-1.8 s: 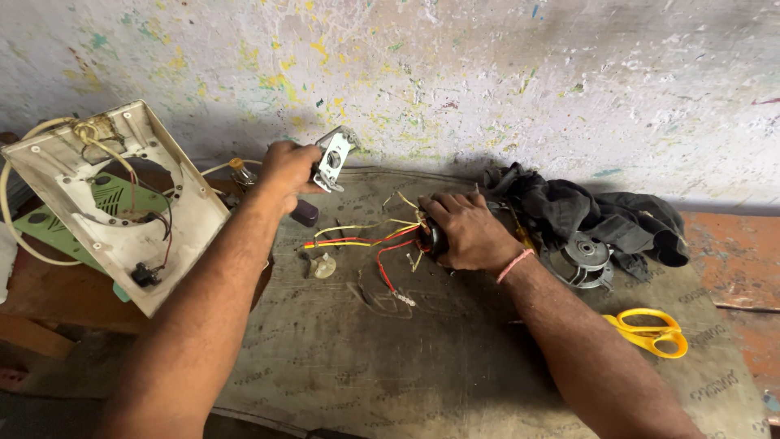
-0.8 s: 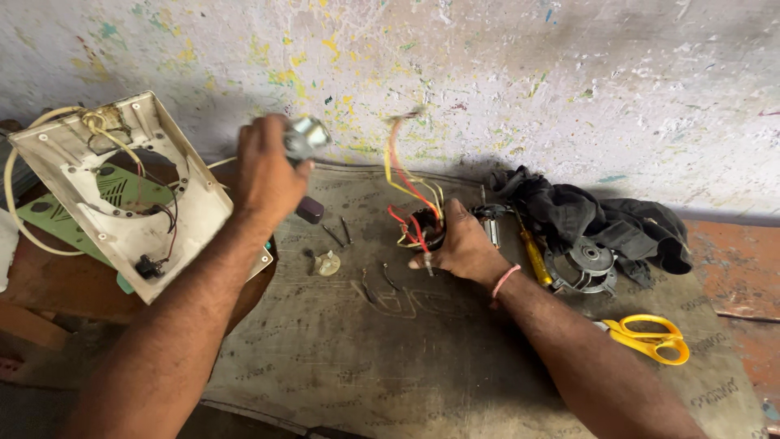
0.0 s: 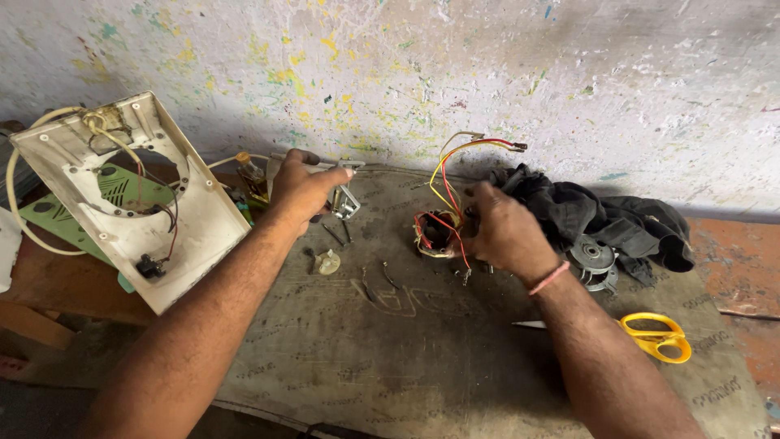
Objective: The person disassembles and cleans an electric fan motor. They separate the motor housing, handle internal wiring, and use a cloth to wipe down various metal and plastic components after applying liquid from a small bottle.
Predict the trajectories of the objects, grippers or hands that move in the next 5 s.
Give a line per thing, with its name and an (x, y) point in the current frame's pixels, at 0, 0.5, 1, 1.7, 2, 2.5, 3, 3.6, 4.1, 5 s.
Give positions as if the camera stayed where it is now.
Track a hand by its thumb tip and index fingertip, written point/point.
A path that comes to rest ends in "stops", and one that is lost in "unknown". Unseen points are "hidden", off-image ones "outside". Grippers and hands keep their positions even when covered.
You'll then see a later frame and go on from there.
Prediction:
motor stator with red and yellow wires: (438, 233) (436, 227) (441, 234) (447, 238) (452, 239) (451, 241) (440, 234) (434, 232) (437, 229) (443, 231)
small metal motor bracket: (346, 189) (363, 191) (417, 218) (443, 225) (453, 226) (450, 233) (439, 220) (427, 219) (430, 213) (441, 216)
left hand: (349, 174)/(319, 160) (367, 172)/(342, 159) (414, 188)/(405, 190) (464, 212)/(431, 196) (475, 223)/(438, 200) (472, 220)/(434, 209) (399, 184)/(408, 180) (420, 204)/(419, 204) (420, 206)/(429, 192) (425, 211)/(430, 199)
right hand: (453, 247)/(476, 200) (431, 269)/(413, 236) (414, 302)/(393, 265) (409, 318)/(395, 273) (402, 306)/(397, 276) (407, 303)/(402, 272) (435, 252)/(465, 217) (418, 243)/(440, 203) (423, 237)/(439, 202) (449, 226)/(452, 207)

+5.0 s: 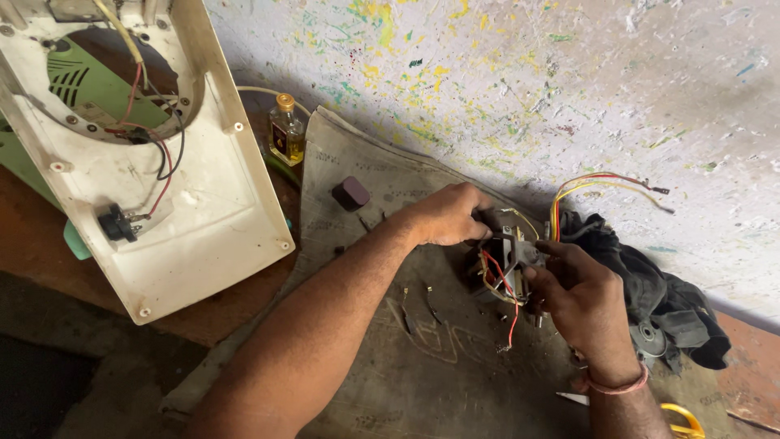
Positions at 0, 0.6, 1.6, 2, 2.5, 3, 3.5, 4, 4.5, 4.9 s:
motor stator with red and yellow wires: (500, 266) (504, 270) (522, 278) (530, 268) stops
small metal motor bracket: (519, 255) (519, 259) (548, 272) (558, 251) (554, 238) (562, 237) (566, 240) (564, 242) (567, 244) (561, 236)
left hand: (486, 236)/(489, 220) (483, 238)/(483, 224) (509, 318)/(516, 202) (511, 302)/(524, 190) (519, 290)/(556, 202) (518, 288)/(558, 211) (518, 292)/(561, 211) (520, 294)/(554, 203) (527, 294)/(545, 193) (539, 295)/(555, 203)
right hand: (530, 272)/(534, 249) (540, 270)/(538, 258) (554, 288)/(565, 264) (555, 280)/(581, 246) (565, 266)/(577, 242) (570, 271)/(583, 241) (573, 268)/(583, 244) (570, 274)/(583, 249) (571, 283)/(587, 242) (608, 286)/(583, 237)

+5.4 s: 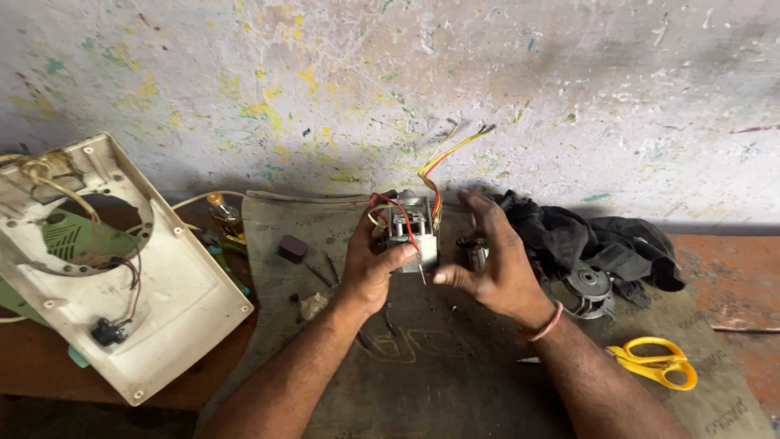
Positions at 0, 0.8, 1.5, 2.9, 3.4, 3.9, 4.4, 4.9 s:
motor stator with red and yellow wires: (409, 246) (431, 246) (448, 250) (437, 236) (430, 247) (425, 246) (423, 244) (381, 220)
small metal motor bracket: (409, 212) (425, 214) (413, 233) (407, 241) (404, 253) (411, 249) (411, 249) (378, 242)
left hand: (409, 251)/(397, 199) (429, 264)/(407, 191) (383, 224)/(400, 228) (396, 233)/(410, 222) (404, 242)/(421, 231) (404, 241)/(415, 230) (403, 239)/(409, 230) (363, 211)/(382, 211)
right hand: (437, 280)/(467, 193) (423, 282)/(429, 228) (443, 272)/(446, 221) (438, 260)/(476, 200) (414, 285)/(455, 208) (410, 278)/(446, 210) (409, 281)/(442, 209) (495, 196)/(517, 211)

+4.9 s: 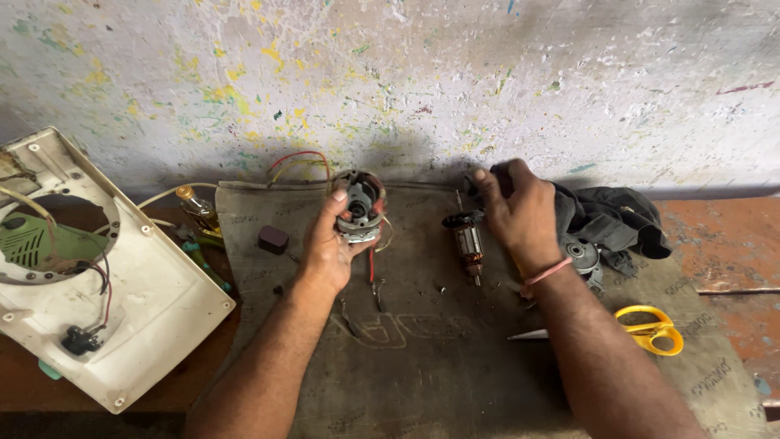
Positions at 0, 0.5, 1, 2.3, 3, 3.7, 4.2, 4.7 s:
motor stator with red and yellow wires: (358, 205) (380, 214) (382, 218) stops
small metal motor bracket: (357, 228) (370, 239) (372, 242) (379, 254) stops
motor rotor with fan disc and shaft: (468, 240) (465, 247) (465, 248) (411, 215) (406, 223) (406, 226) stops
left hand: (338, 196)/(360, 195) (368, 206)/(377, 212) (370, 215)/(375, 206) (382, 215)/(388, 218) (379, 215)/(385, 205) (389, 218)/(371, 213) (385, 218)/(378, 211) (381, 219)/(383, 207)
right hand: (476, 172)/(499, 186) (430, 219)/(478, 189) (437, 219)/(481, 192) (423, 249)/(447, 187) (410, 259)/(430, 202) (416, 263)/(426, 210) (413, 266)/(423, 212) (398, 266)/(424, 212)

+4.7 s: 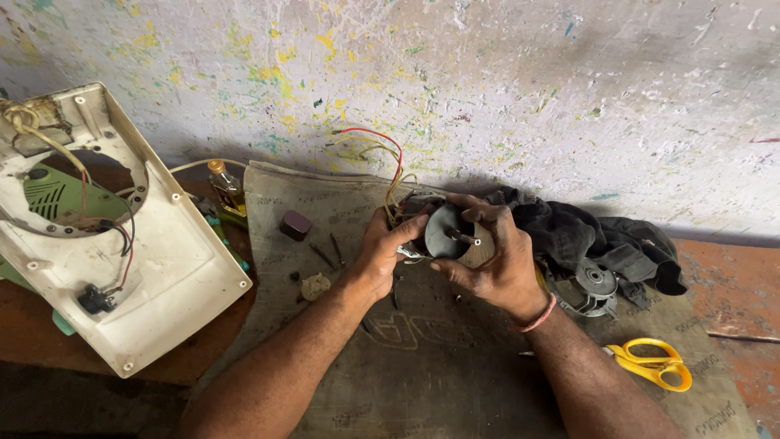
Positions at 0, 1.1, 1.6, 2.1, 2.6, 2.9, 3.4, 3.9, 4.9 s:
motor stator with red and yellow wires: (418, 223) (425, 218) (427, 218) (427, 221) (430, 217) (425, 214) (431, 214) (431, 215) (420, 221)
small metal motor bracket: (408, 252) hidden hidden hidden hidden hidden (397, 214) (395, 215) (389, 221)
motor rotor with fan disc and shaft: (446, 232) (457, 220) (459, 222) (458, 228) (464, 221) (453, 223) (460, 225) (462, 223) (449, 229)
left hand: (419, 219)/(415, 207) (436, 246)/(434, 207) (436, 252)/(437, 215) (442, 250)/(424, 205) (445, 249)/(408, 206) (439, 244)/(405, 202) (441, 249)/(409, 200) (439, 247)/(408, 197) (430, 236)/(403, 208)
right hand: (433, 267)/(469, 217) (442, 259)/(484, 204) (447, 259)/(510, 191) (461, 260)/(461, 206) (452, 245)/(472, 200) (462, 258)/(453, 209) (451, 261)/(472, 199) (449, 248)/(476, 210) (438, 256)/(456, 206)

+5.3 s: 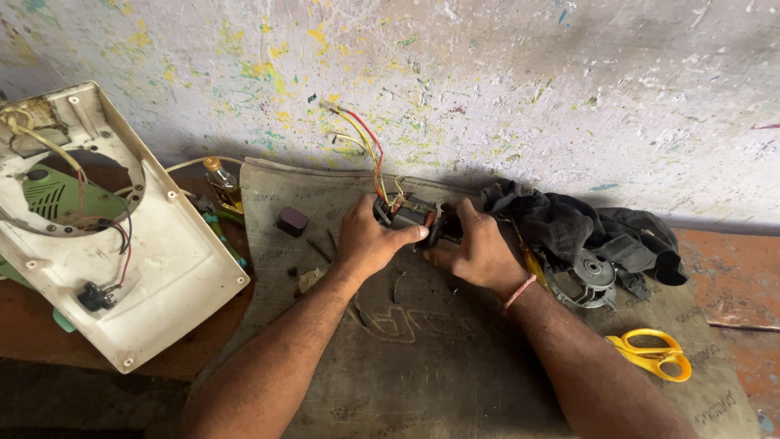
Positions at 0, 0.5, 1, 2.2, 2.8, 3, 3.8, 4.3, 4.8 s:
round metal motor end cover: (587, 278) (587, 278) (587, 278) (677, 309) (530, 238) (485, 217) (459, 216) (411, 168) (401, 171)
black cloth: (586, 230) (586, 230) (586, 230) (586, 230) (586, 230) (586, 230) (578, 206) (545, 241) (545, 241)
left hand: (423, 232)/(391, 208) (431, 242)/(388, 208) (431, 242)/(385, 199) (426, 222)/(423, 211) (486, 219)/(507, 230) (462, 193)/(476, 195) (445, 192)/(458, 192) (387, 154)/(397, 157) (389, 152)/(384, 169)
right hand: (429, 256)/(445, 203) (491, 239)/(519, 192) (570, 284)/(629, 249) (699, 290)/(694, 301) (557, 247)/(563, 218) (509, 225)/(510, 202) (633, 178)/(633, 176) (592, 172)/(598, 175) (222, 190)/(240, 156)

